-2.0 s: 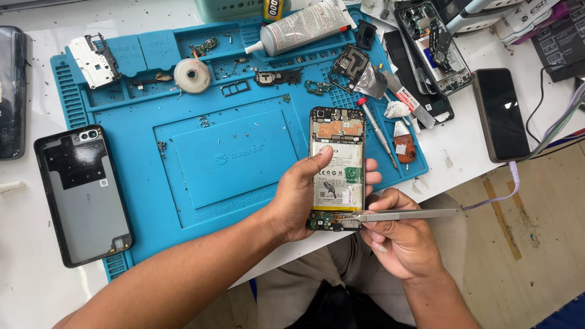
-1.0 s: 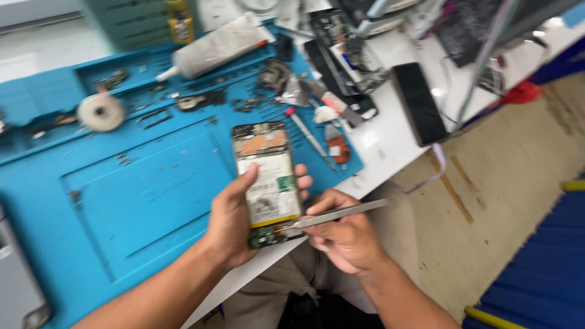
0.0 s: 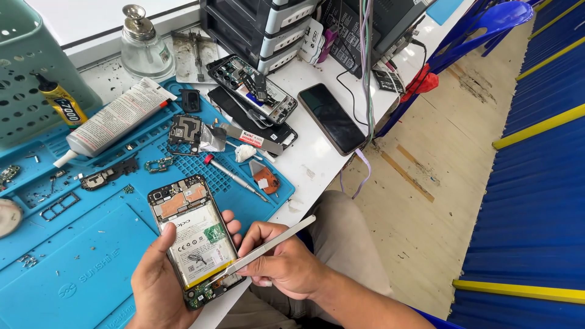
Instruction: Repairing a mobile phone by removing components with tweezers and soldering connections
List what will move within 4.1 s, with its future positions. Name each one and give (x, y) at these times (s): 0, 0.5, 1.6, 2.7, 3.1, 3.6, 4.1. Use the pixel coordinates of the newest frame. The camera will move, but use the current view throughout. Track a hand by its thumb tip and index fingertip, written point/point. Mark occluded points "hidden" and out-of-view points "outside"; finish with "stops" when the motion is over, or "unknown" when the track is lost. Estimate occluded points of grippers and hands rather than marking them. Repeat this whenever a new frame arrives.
metal tweezers: (265, 248) (279, 247) (305, 244) (226, 291) (224, 287) (240, 275) (235, 285)
right hand: (238, 267)/(247, 254) (244, 269)/(251, 257) (278, 276)/(264, 270) (214, 302)/(208, 282) (215, 301)/(210, 286) (218, 302)/(224, 278) (214, 307)/(217, 282)

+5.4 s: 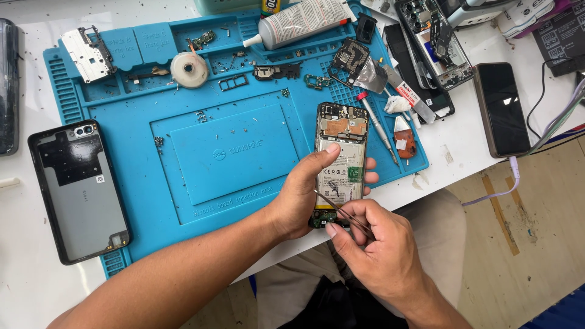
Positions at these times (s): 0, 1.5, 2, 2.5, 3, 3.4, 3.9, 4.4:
metal tweezers: (344, 214) (331, 206) (326, 204) (332, 208) (381, 193) (407, 174) (416, 171) (422, 169)
small green circuit board: (324, 218) (320, 219) (322, 218) (327, 219) (360, 225) (374, 216) (381, 217) (386, 209)
right hand: (331, 227)/(341, 220) (337, 219)/(346, 225) (337, 218)/(346, 220) (342, 222)/(352, 227) (379, 220)/(368, 227) (388, 208)/(395, 214) (396, 207)/(397, 213) (402, 201)/(403, 207)

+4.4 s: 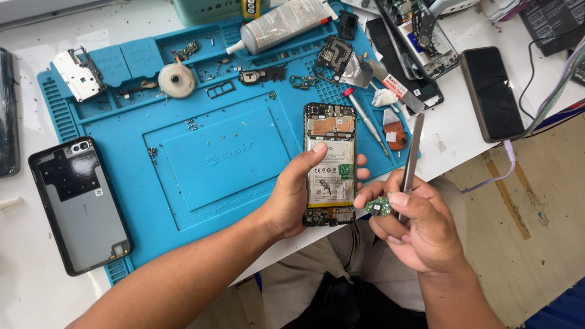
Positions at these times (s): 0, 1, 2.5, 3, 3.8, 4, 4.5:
metal tweezers: (411, 164) (407, 166) (432, 164) (434, 162) (429, 162) (445, 159) (467, 187)
small green circuit board: (378, 207) (377, 212) (413, 192) (405, 184) (392, 173) (394, 176) (397, 185)
left hand: (320, 145)/(362, 160) (313, 142)/(360, 154) (314, 142)/(356, 146) (315, 141)/(355, 146) (318, 145)/(356, 148) stops
right hand: (394, 198)/(395, 204) (390, 205)/(381, 205) (414, 181)/(414, 180) (402, 180)/(406, 176) (398, 180)/(411, 179) (399, 185)/(424, 193) (404, 191)/(430, 213)

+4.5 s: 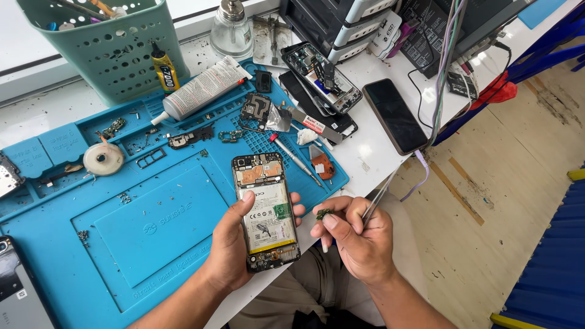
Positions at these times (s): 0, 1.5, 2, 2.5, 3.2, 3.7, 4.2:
metal tweezers: (377, 203) (371, 196) (367, 212) (365, 218) (333, 193) (360, 187) (349, 199)
small green circuit board: (324, 214) (319, 211) (317, 211) (318, 211) (311, 202) (311, 196) (311, 196)
left hand: (249, 195)/(288, 189) (267, 205)/(289, 195) (266, 204)/(292, 197) (267, 205)/(293, 197) (262, 203)/(287, 191) stops
right hand: (329, 218)/(355, 232) (329, 218)/(350, 231) (325, 225)/(342, 241) (325, 225)/(339, 240) (320, 205)/(330, 221) (347, 198)/(333, 196) (342, 205)/(330, 211)

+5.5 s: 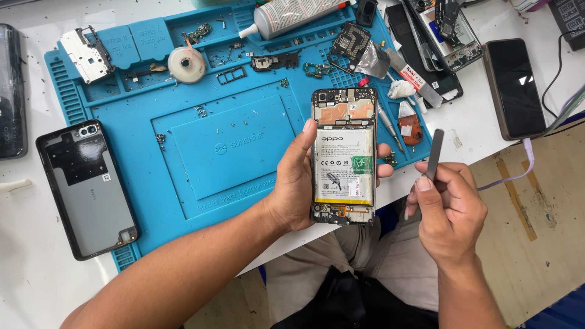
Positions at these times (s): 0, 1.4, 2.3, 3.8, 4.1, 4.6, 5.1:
metal tweezers: (429, 169) (463, 127) (459, 124) stops
right hand: (424, 179)/(418, 173) (456, 143)/(475, 132) (468, 151)/(476, 142) (456, 163)/(470, 153) (460, 173)/(474, 167) (434, 191)/(441, 185) (414, 202)/(417, 191)

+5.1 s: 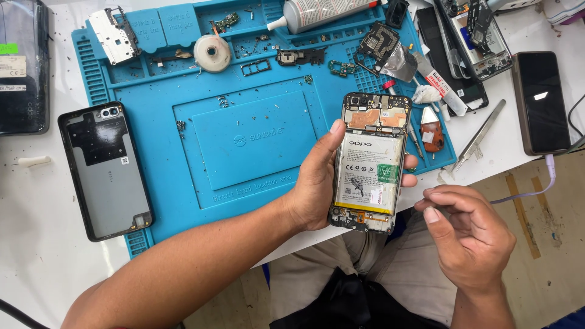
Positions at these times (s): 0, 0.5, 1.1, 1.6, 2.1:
opened Oppo phone with exposed battery: (370, 164) (369, 158) (384, 158) (379, 177) (333, 172)
left hand: (338, 122)/(401, 131) (339, 125)/(397, 131) (381, 176)/(402, 132) (407, 186)/(411, 115) (328, 195)/(370, 124)
right hand: (430, 210)/(433, 200) (402, 217)/(415, 176) (370, 208)/(406, 141) (385, 227)/(417, 154) (350, 213)/(370, 131)

